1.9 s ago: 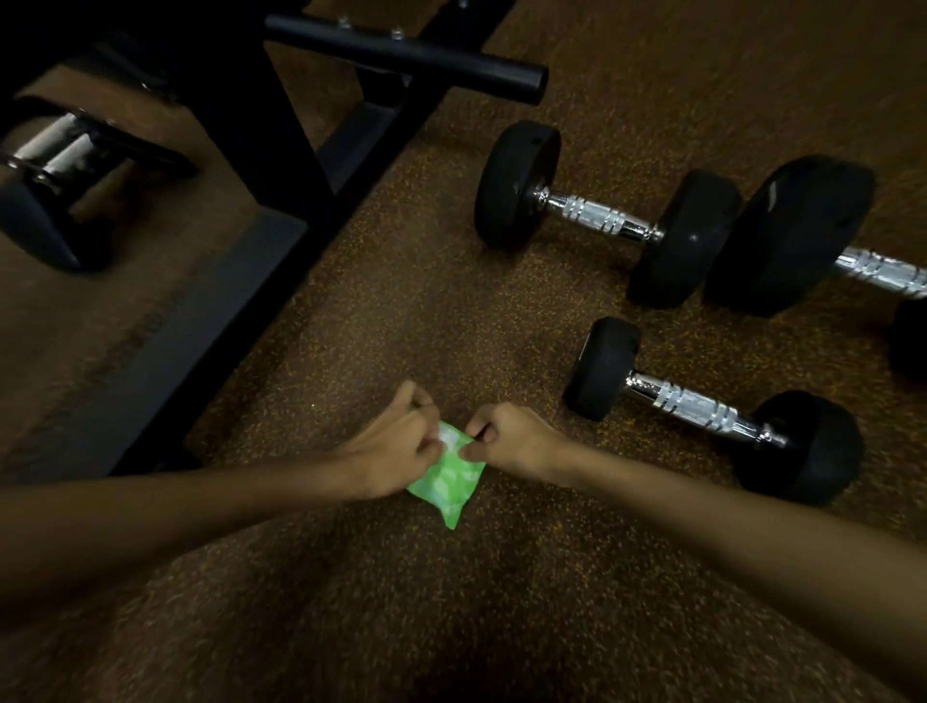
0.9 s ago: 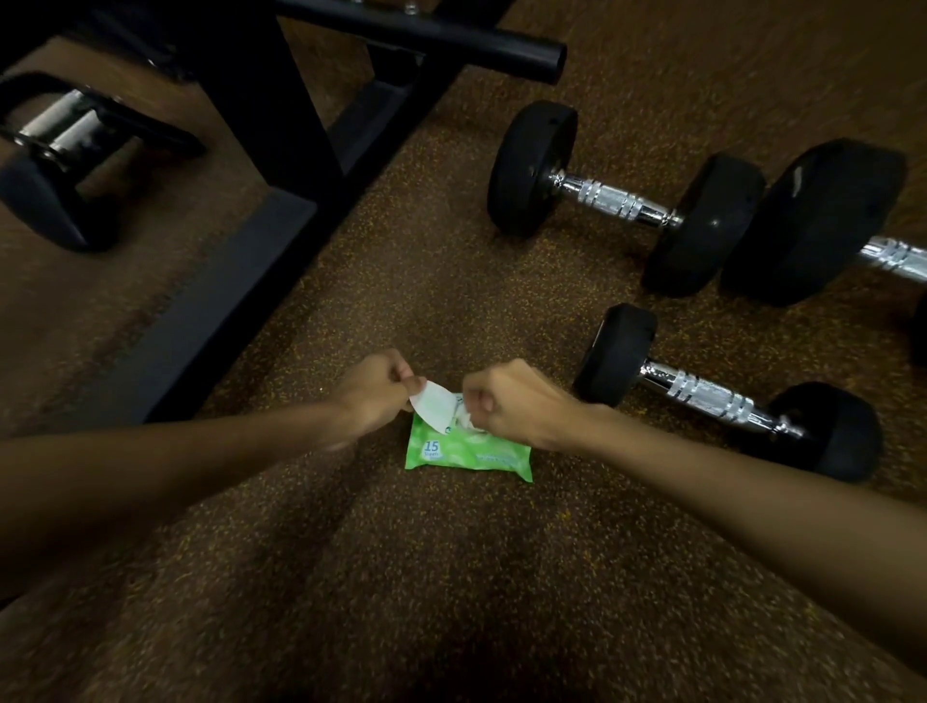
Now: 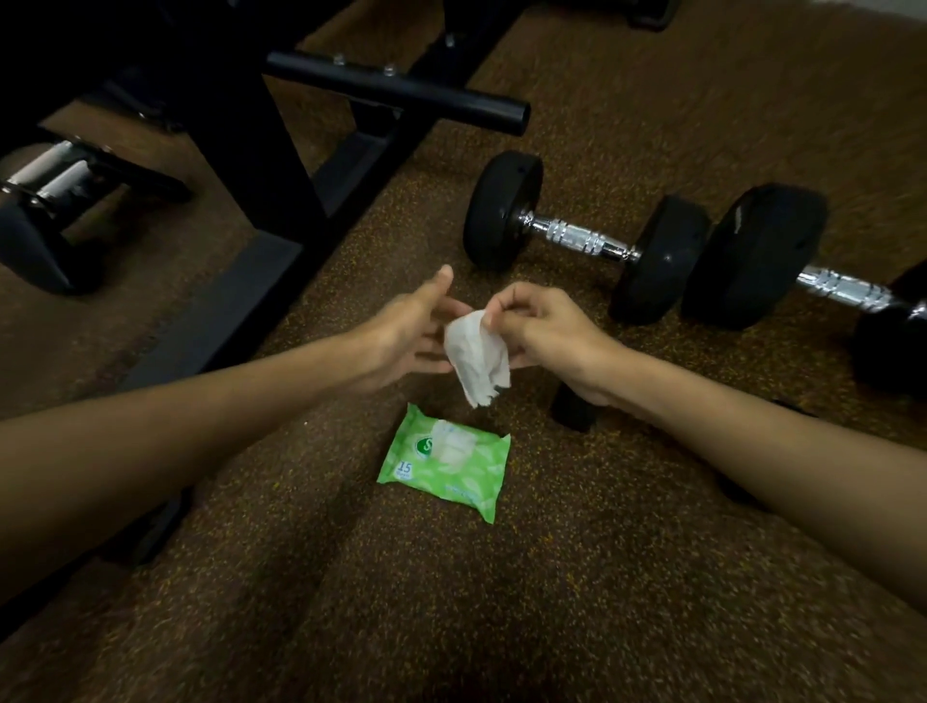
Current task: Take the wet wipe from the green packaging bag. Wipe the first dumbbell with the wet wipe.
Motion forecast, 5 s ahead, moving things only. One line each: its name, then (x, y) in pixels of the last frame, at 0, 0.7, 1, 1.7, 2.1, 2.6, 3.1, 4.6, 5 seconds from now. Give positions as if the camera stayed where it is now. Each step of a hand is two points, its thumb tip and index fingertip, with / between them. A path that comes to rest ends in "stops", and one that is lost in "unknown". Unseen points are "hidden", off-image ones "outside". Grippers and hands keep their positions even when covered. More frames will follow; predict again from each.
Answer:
white wet wipe: (478, 357) (622, 334) (619, 342) (603, 333) (615, 324) (668, 312) (719, 324) (629, 368) (632, 370)
left hand: (455, 273)/(476, 316) (609, 319)/(599, 291) (584, 336)/(619, 317) (596, 364)/(589, 335) (616, 332)/(604, 300) (657, 306)/(689, 289) (663, 311)/(670, 247) (572, 422)/(612, 327) (570, 421)/(610, 328)
right hand: (485, 317)/(482, 318) (608, 294)/(593, 262) (626, 292)/(608, 255) (632, 294)/(627, 285) (638, 231)/(617, 252) (719, 246)/(625, 301) (718, 302)/(705, 282) (628, 370)/(620, 368) (622, 377)/(621, 371)

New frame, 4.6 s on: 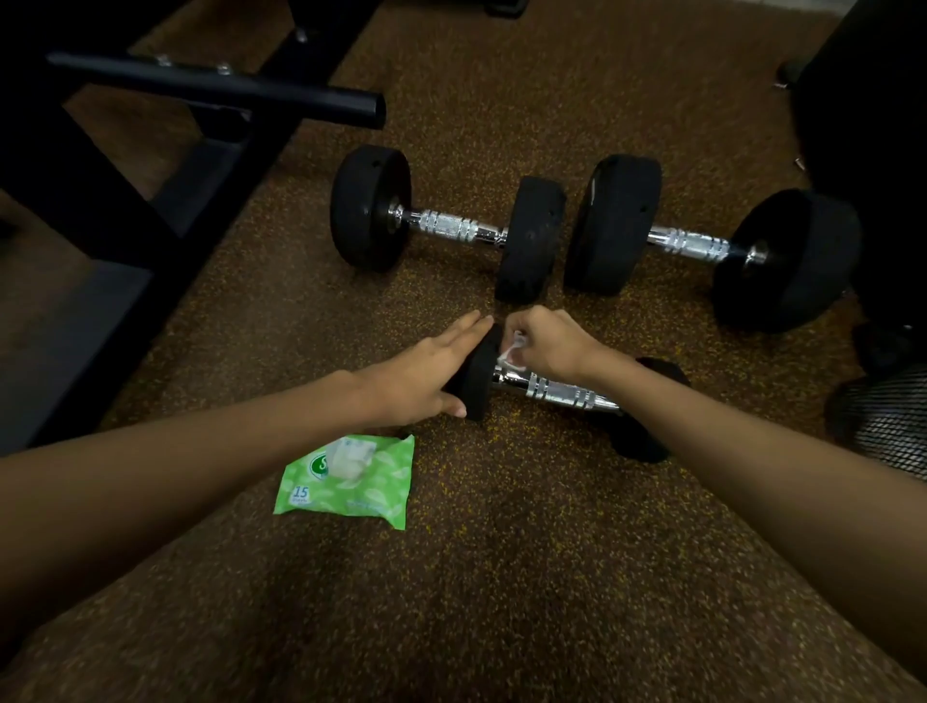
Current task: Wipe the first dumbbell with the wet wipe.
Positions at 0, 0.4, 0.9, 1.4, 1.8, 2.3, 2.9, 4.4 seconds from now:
white wet wipe: (513, 349) (515, 350) (518, 361) (512, 375) (509, 396) (528, 386) hidden hidden
right hand: (511, 351)/(505, 350) (507, 358)/(506, 353) (514, 350)/(513, 354) (520, 389)/(506, 347) (509, 355)/(511, 364) (508, 358)/(507, 365) (521, 396)/(505, 346) (516, 381)/(508, 356)

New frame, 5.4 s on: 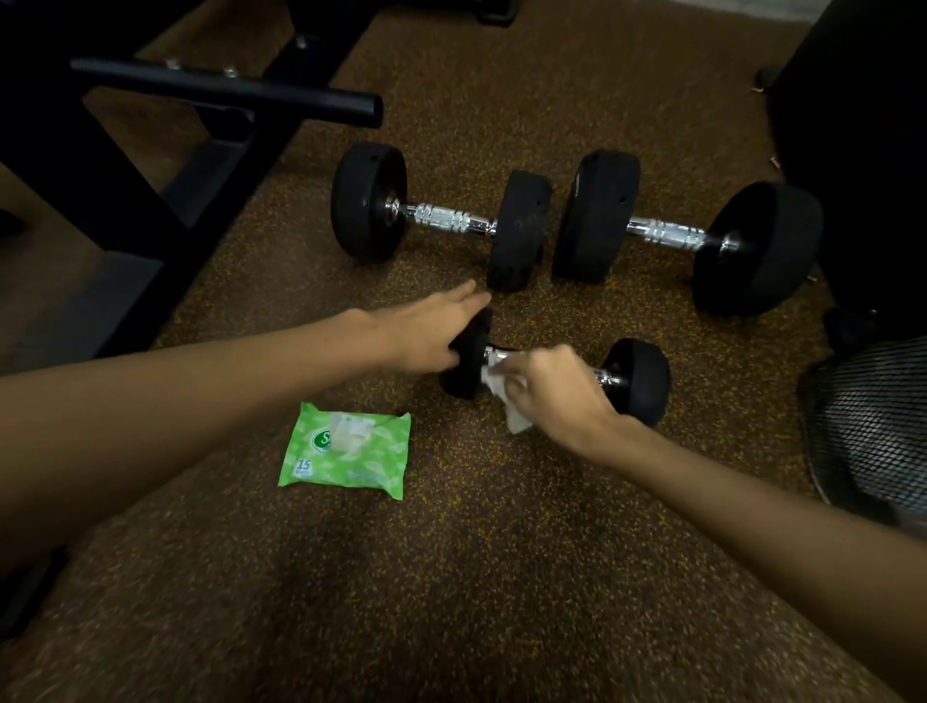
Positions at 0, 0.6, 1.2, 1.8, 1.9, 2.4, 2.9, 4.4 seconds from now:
white wet wipe: (505, 390) (556, 308) (552, 339) (547, 376) (547, 376) (531, 378) (536, 376) (542, 381)
left hand: (454, 354)/(487, 284) (570, 320)/(557, 296) (537, 337)/(542, 338) (569, 344)/(539, 361) (570, 346)/(540, 367) (550, 349)/(542, 365) (528, 363)/(563, 354) (484, 398)/(500, 386)
right hand: (507, 371)/(492, 365) (557, 303)/(549, 298) (619, 335)/(646, 324) (619, 336)/(626, 339) (619, 337)/(626, 342) stops

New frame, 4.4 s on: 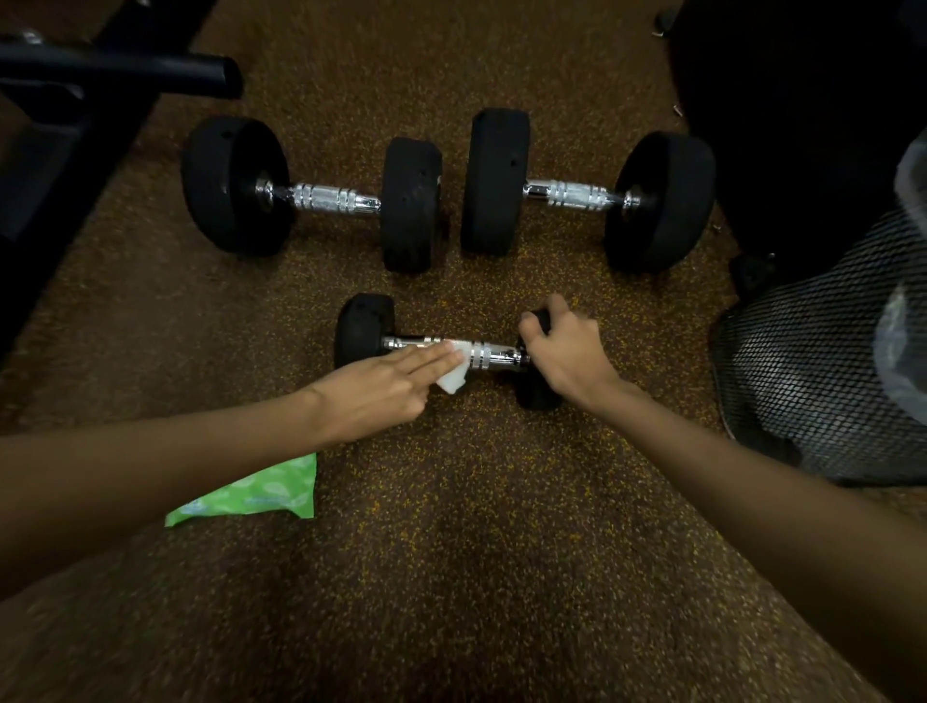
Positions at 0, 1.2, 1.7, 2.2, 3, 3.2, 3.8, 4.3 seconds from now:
white wet wipe: (453, 367) (471, 366) (461, 325) (468, 341) (474, 344) (481, 350) (500, 345) (500, 343)
left hand: (393, 394)/(409, 378) (467, 357)/(467, 328) (445, 315)/(481, 246) (446, 351)/(481, 352) (486, 334)/(484, 344) (494, 334)/(490, 344) (507, 334)/(498, 345) (503, 334)/(497, 348)

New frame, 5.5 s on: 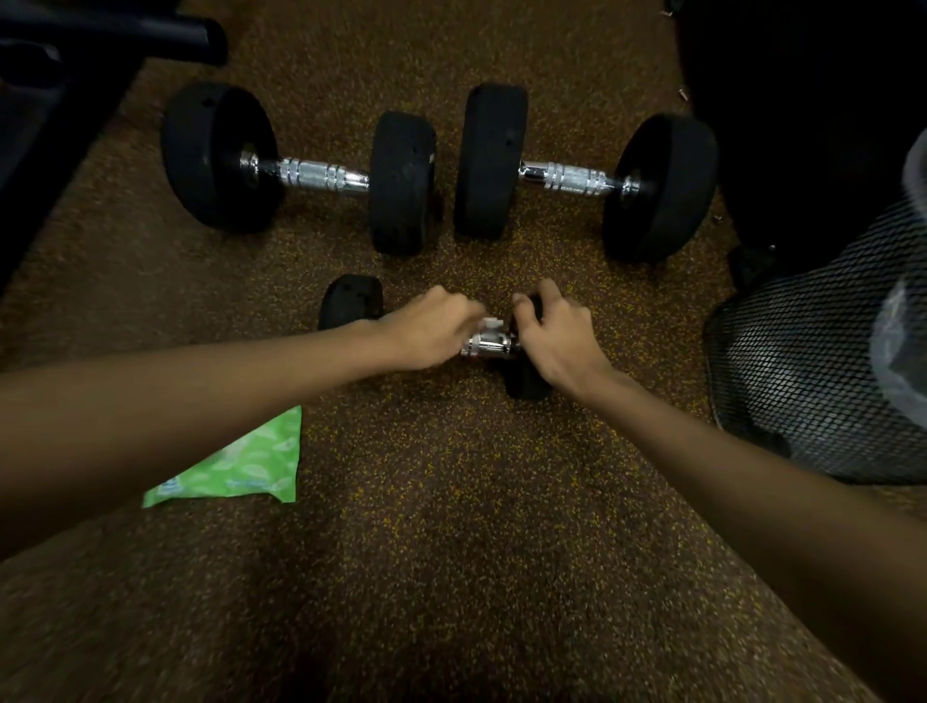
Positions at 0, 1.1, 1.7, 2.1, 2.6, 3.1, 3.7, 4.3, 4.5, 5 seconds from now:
white wet wipe: (488, 325) (492, 335) (479, 358) (481, 353) (483, 348) (503, 347) (486, 338) (494, 356) (488, 346) (468, 298)
left hand: (483, 321)/(479, 331) (493, 359)/(508, 338) (505, 317)/(485, 342) (502, 325)/(504, 329) (505, 334)/(485, 331) (458, 347)/(490, 321) (502, 324)/(470, 341) (512, 349)/(493, 328) (504, 336)/(483, 342) (466, 290)/(459, 279)

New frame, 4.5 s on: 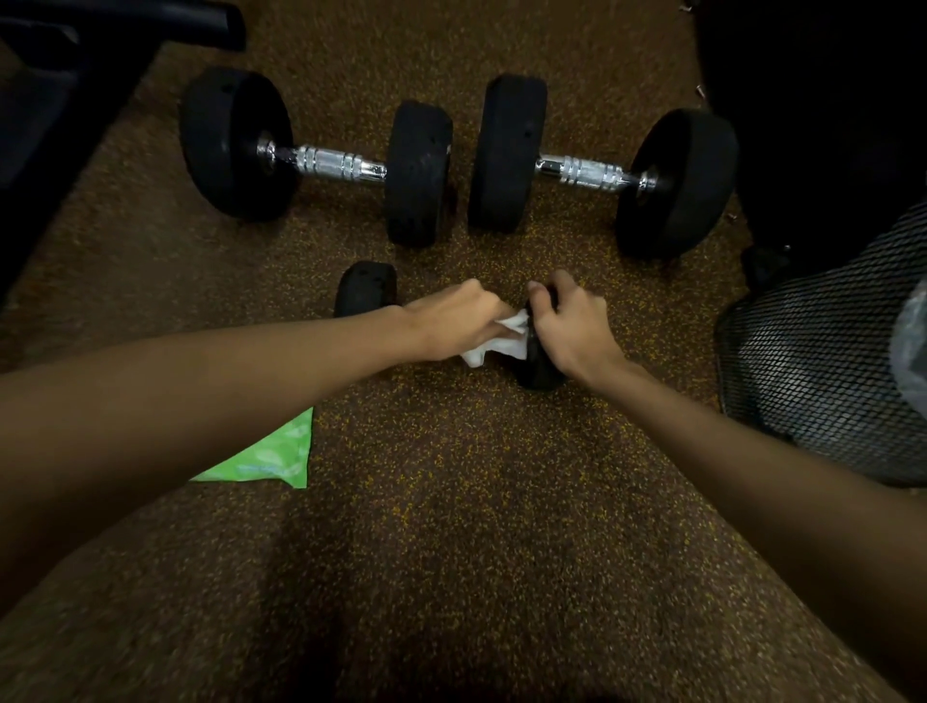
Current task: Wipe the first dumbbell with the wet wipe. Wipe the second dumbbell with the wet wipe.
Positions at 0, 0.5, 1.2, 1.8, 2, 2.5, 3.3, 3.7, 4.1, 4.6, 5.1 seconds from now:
white wet wipe: (501, 339) (483, 290) (415, 197) (292, 60) (280, 75) (278, 34) (290, 99) (308, 148) (300, 138) (295, 139) (289, 138)
left hand: (517, 329)/(496, 334) (482, 281)/(475, 271) (427, 165)/(417, 172) (239, 29)/(247, 66) (219, 79)/(195, 55) (242, 127)/(205, 51) (226, 76)/(219, 48) stops
right hand: (531, 283)/(537, 298) (532, 282)/(536, 293) (419, 165)/(419, 155) (290, 64)/(290, 51) (264, 49)/(282, 65) (277, 29)/(275, 11) (288, 94)/(284, 94) (288, 135)/(294, 145) (286, 125)/(285, 137) (301, 128)/(275, 137) (280, 135)/(273, 140)

